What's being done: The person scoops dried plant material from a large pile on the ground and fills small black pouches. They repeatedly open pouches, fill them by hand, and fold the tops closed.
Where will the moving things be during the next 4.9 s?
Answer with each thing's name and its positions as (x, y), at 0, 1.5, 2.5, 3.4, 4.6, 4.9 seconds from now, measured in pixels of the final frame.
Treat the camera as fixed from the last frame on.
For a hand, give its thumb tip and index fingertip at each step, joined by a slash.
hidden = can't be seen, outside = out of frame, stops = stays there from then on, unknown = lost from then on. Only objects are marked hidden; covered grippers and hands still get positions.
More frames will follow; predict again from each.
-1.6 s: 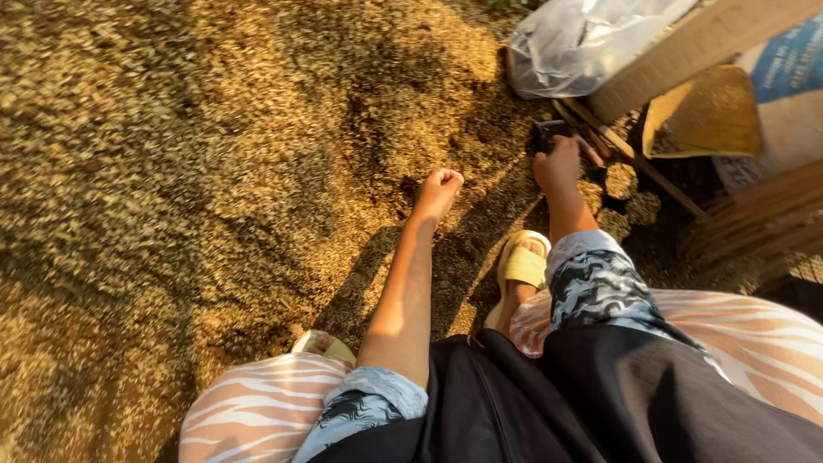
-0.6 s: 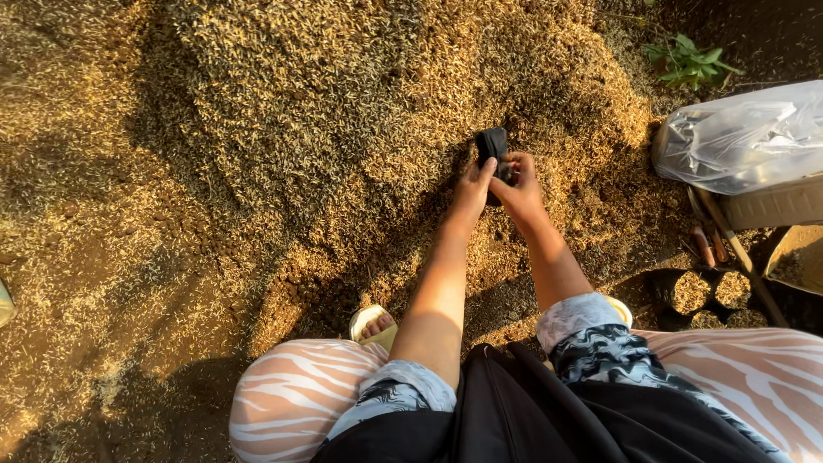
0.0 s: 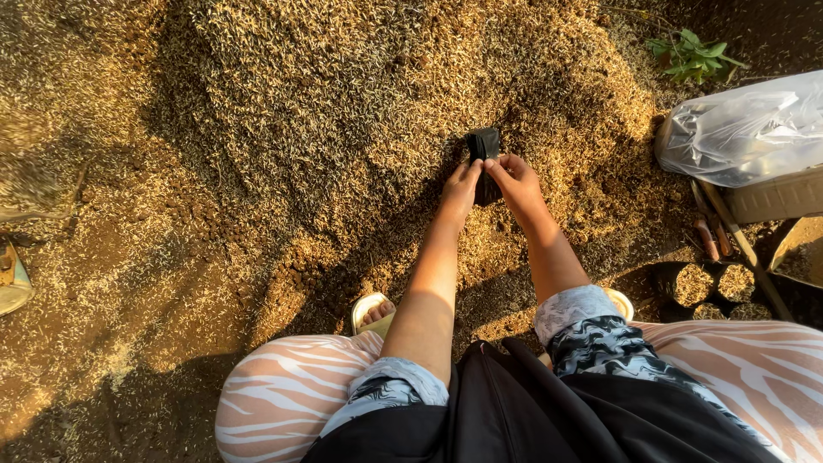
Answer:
stack of flat black pouches: (485, 167) (558, 246) (568, 244) (589, 235) stops
small black plastic pouch: (482, 149) (552, 155) (494, 175) (499, 168) (499, 179) (500, 185)
left hand: (476, 161)/(476, 162) (517, 196)/(517, 191) (486, 174)/(486, 179) (495, 181)/(494, 181) (490, 171)/(489, 177) (495, 165)/(490, 180)
right hand: (489, 164)/(491, 168) (553, 155)/(559, 151) (573, 216)/(591, 214) (502, 168)/(502, 175) (507, 173)/(511, 169) (503, 182)/(503, 173)

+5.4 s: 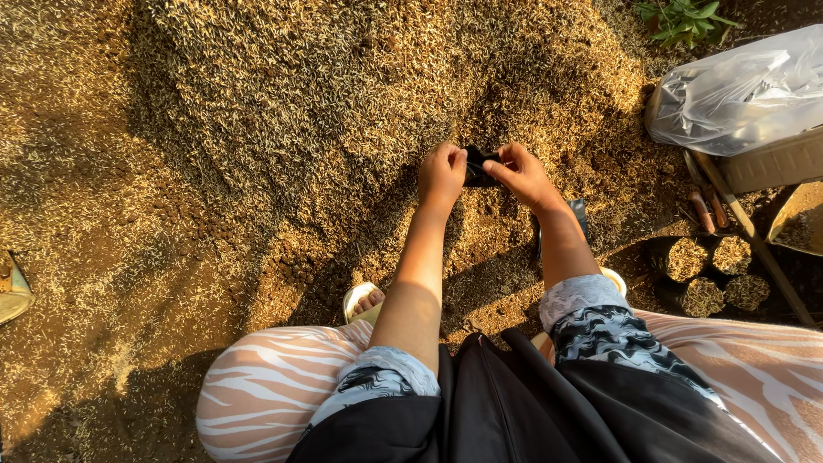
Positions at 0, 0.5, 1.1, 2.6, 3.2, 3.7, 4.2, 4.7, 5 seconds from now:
small black plastic pouch: (480, 167) (481, 160) (478, 169) (497, 181) (499, 177) (487, 161) (487, 167) (492, 169) (499, 164)
left hand: (463, 152)/(460, 161) (477, 166)/(454, 157) (466, 178)/(453, 161) (476, 176)/(474, 177) (471, 176)/(465, 157) (459, 165)/(457, 165) (466, 168)/(464, 166) (474, 168)/(474, 170) (476, 174)/(473, 179)
right hand: (487, 167)/(495, 158) (493, 166)/(497, 157) (488, 178)/(495, 163) (506, 182)/(504, 173) (498, 159)/(497, 153) (510, 162)/(512, 161) (502, 142)/(507, 155) (498, 152)/(495, 166) (514, 142)/(509, 156)

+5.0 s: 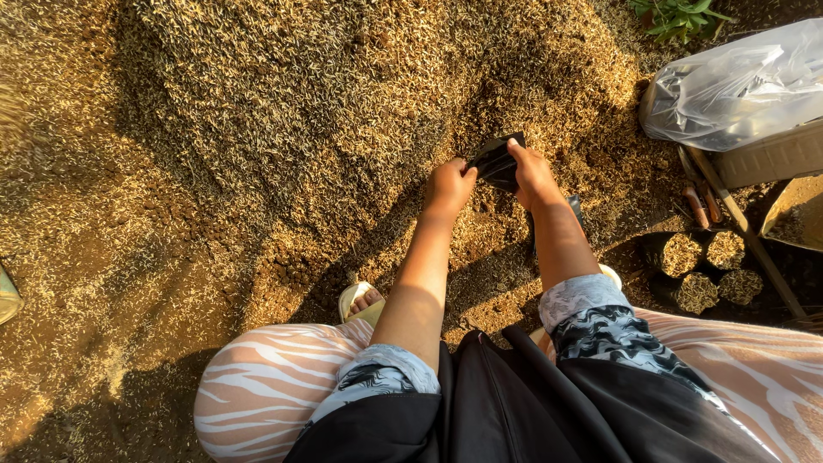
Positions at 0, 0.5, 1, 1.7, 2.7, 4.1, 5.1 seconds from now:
small black plastic pouch: (495, 162) (488, 167) (502, 160) (482, 189) (487, 197) (457, 159) (462, 170)
left hand: (472, 172)/(469, 176) (465, 164)/(464, 170) (476, 186)/(482, 188) (462, 170)/(462, 177) (478, 190)/(469, 178) (439, 145)/(436, 142) (445, 161)/(445, 164)
right hand: (510, 139)/(505, 153) (488, 161)/(486, 167) (513, 142)/(506, 150) (476, 214)/(471, 216) (505, 150)/(472, 178) (492, 178)/(484, 169) (487, 165)/(487, 150)

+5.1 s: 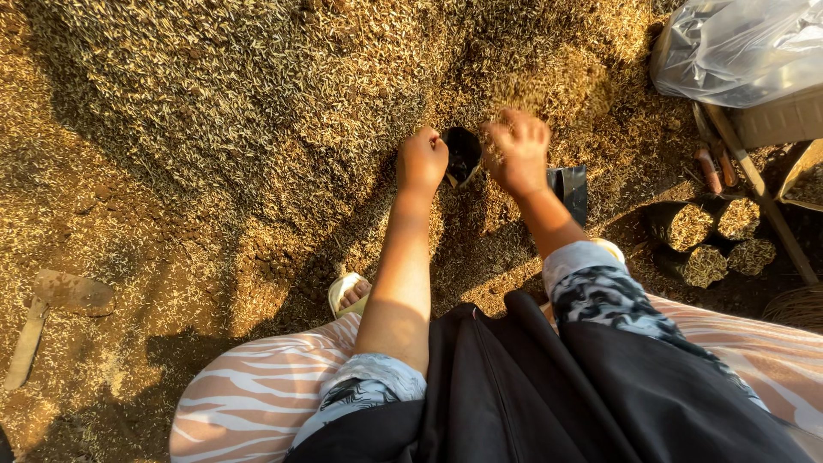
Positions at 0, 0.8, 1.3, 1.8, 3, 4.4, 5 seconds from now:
small black plastic pouch: (459, 154) (474, 177) (478, 178) (481, 177) (479, 185) (485, 185) (473, 189)
left hand: (439, 145)/(440, 148) (458, 167)/(457, 168) (459, 169)/(458, 161) (462, 174)/(460, 167) (465, 180)/(459, 176) (477, 177)/(453, 166) (457, 189)/(457, 190)
right hand: (487, 147)/(486, 130) (503, 129)/(504, 91) (506, 129)/(507, 123) (488, 179)/(504, 157) (504, 139)/(500, 136) (527, 135)/(541, 98) (479, 180)/(476, 167)

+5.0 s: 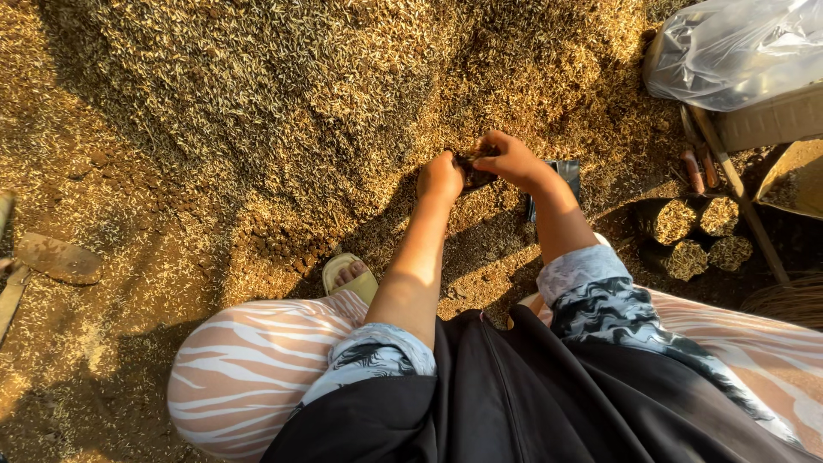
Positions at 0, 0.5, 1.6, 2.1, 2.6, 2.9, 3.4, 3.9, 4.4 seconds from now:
left hand: (457, 173)/(457, 174) (462, 166)/(461, 170) (463, 167)/(459, 157) (463, 171)/(460, 181) (463, 163)/(463, 169) (464, 165)/(464, 171) (477, 163)/(473, 162) (467, 187)/(450, 188) (456, 185)/(451, 183)
right hand: (480, 164)/(478, 151) (496, 191)/(484, 182) (493, 164)/(491, 165) (493, 171)/(497, 156) (489, 186)/(479, 182) (485, 196)/(477, 180) (519, 149)/(504, 120) (512, 149)/(514, 130) (483, 169)/(476, 157)

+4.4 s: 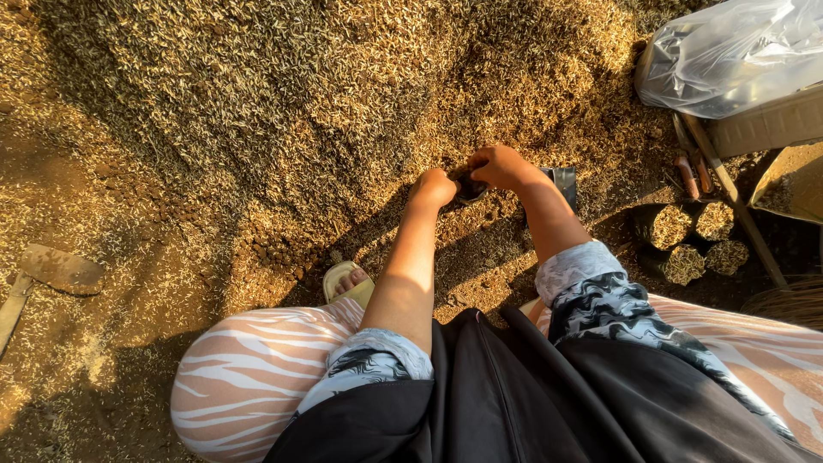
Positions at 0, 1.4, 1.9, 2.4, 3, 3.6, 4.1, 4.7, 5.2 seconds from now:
left hand: (450, 191)/(445, 190) (456, 176)/(448, 184) (453, 176)/(450, 185) (457, 177)/(451, 187) (451, 171)/(455, 172) (456, 193)/(442, 199) (450, 195)/(443, 199) (452, 182)/(448, 184) (454, 178)/(448, 179)
right hand: (476, 175)/(469, 164) (487, 148)/(481, 132) (513, 151)/(489, 141) (495, 156)/(484, 136) (477, 177)/(472, 163) (483, 179)/(467, 174) (478, 205)/(460, 186) (485, 204)/(471, 199) (557, 103)/(572, 65)

